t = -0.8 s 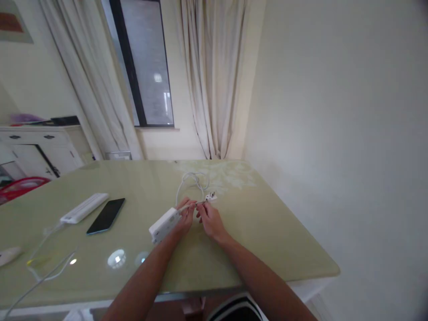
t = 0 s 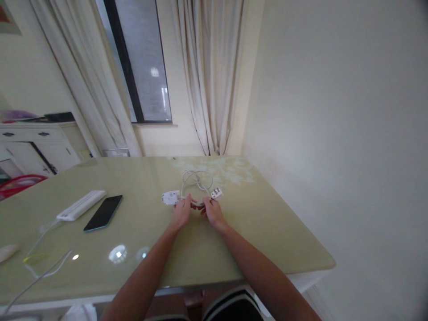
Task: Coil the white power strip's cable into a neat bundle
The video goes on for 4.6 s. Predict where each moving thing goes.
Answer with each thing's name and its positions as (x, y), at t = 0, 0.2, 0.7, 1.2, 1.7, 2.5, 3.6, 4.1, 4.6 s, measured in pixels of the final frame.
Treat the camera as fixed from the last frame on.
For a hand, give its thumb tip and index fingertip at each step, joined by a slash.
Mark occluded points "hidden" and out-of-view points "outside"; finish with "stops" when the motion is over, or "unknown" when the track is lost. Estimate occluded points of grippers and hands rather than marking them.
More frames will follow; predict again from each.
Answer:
small white power strip with cable and plug: (171, 197) (170, 196) (175, 193) (185, 188) (191, 197) (187, 196) (104, 281) (183, 202) (188, 220)
right hand: (203, 198)/(198, 206) (201, 202)/(199, 213) (203, 200)/(200, 207) (213, 194)/(211, 198) (218, 188)/(211, 196) (212, 193)/(212, 205) (257, 160)/(253, 172) (215, 178)/(213, 183) (210, 187)/(205, 199)

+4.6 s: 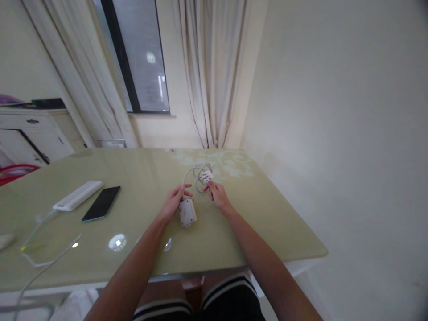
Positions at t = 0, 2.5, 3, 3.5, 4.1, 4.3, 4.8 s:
small white power strip with cable and plug: (187, 211) (150, 198) (145, 196) (145, 196) (145, 196) (139, 197) (144, 205)
left hand: (186, 185)/(190, 186) (133, 182)/(124, 178) (222, 198)/(223, 200) (211, 198)/(216, 197) (167, 190)/(162, 180) (163, 190)/(161, 186) (186, 186)/(183, 186)
right hand: (210, 179)/(204, 191) (200, 189)/(200, 190) unknown

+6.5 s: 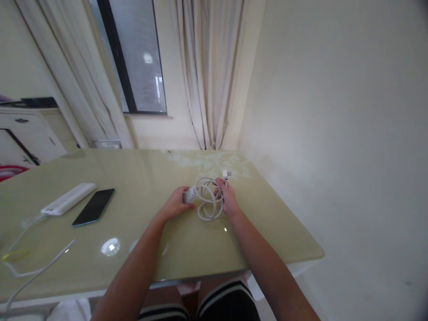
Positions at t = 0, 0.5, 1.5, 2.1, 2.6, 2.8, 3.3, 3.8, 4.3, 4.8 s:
small white power strip with cable and plug: (189, 194) (200, 190) (167, 188) (183, 197) (184, 208) (177, 200) (184, 195) (188, 198) (196, 200) (208, 204)
left hand: (195, 204)/(191, 189) (203, 198)/(195, 178) (171, 188)/(167, 182) (187, 198)/(188, 195) (209, 216)/(194, 213) (206, 200)/(191, 206) (209, 200)/(198, 199) (193, 204)/(192, 193) (201, 197)/(193, 202) (206, 200)/(204, 197)
right hand: (216, 179)/(217, 180) (212, 181)/(212, 182) (231, 179)/(234, 179) (227, 176)/(233, 175) (246, 174)/(248, 176) (247, 173)/(250, 175) (229, 176)/(232, 175) (239, 176)/(243, 177) (233, 177)/(237, 175) (223, 179)/(227, 176)

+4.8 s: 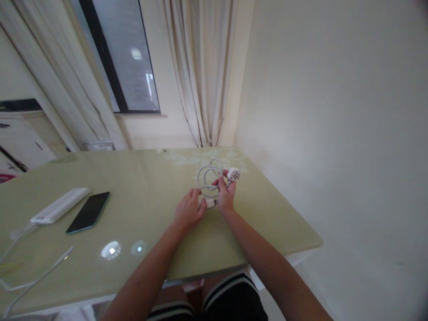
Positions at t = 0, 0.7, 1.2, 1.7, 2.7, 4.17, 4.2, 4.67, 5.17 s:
small white power strip with cable and plug: (207, 203) (203, 196) (206, 202) (171, 188) (155, 189) (156, 187) (156, 187) (155, 191) (154, 193)
left hand: (205, 198)/(202, 196) (206, 202)/(199, 190) (201, 203)/(207, 200) (172, 193)/(169, 184) (195, 190)/(197, 192) (193, 186)/(194, 180) (194, 186)/(194, 181) (207, 204)/(204, 202) (178, 191)/(175, 189)
right hand: (221, 176)/(224, 173) (213, 182)/(216, 176) (229, 170)/(231, 169) (241, 172)/(243, 171) (211, 181)/(215, 173) (197, 197)/(194, 190) (196, 197)/(193, 191) (203, 183)/(199, 194) unknown

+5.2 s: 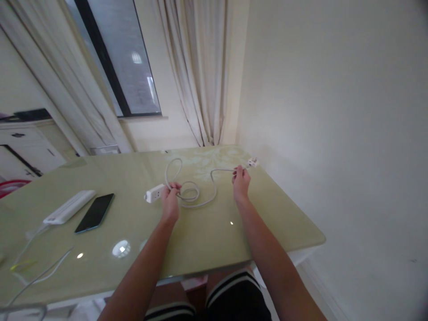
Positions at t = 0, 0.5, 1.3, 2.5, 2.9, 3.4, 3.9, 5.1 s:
small white power strip with cable and plug: (154, 193) (155, 193) (154, 192) (155, 187) (138, 186) (132, 190) (149, 160) (155, 214)
left hand: (178, 191)/(175, 189) (182, 187)/(178, 183) (182, 190)/(181, 191) (155, 184)/(151, 187) (134, 183)/(138, 185) (128, 186)/(132, 186) (158, 175)/(155, 165) (154, 214)/(161, 210)

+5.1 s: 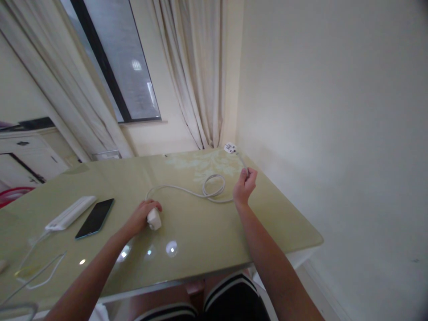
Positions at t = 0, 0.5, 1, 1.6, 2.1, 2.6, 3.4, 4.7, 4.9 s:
left hand: (153, 218)/(160, 214) (152, 206)/(151, 206) (212, 201)/(212, 194) (191, 183)/(194, 184) (183, 179)/(184, 193) unknown
right hand: (245, 170)/(243, 171) (237, 170)/(236, 172) (239, 170)/(238, 173) (245, 168)/(243, 174) (227, 172)/(233, 181) (222, 174)/(228, 185) (193, 205)/(198, 201) (215, 177)/(214, 185) (202, 189)/(201, 193)

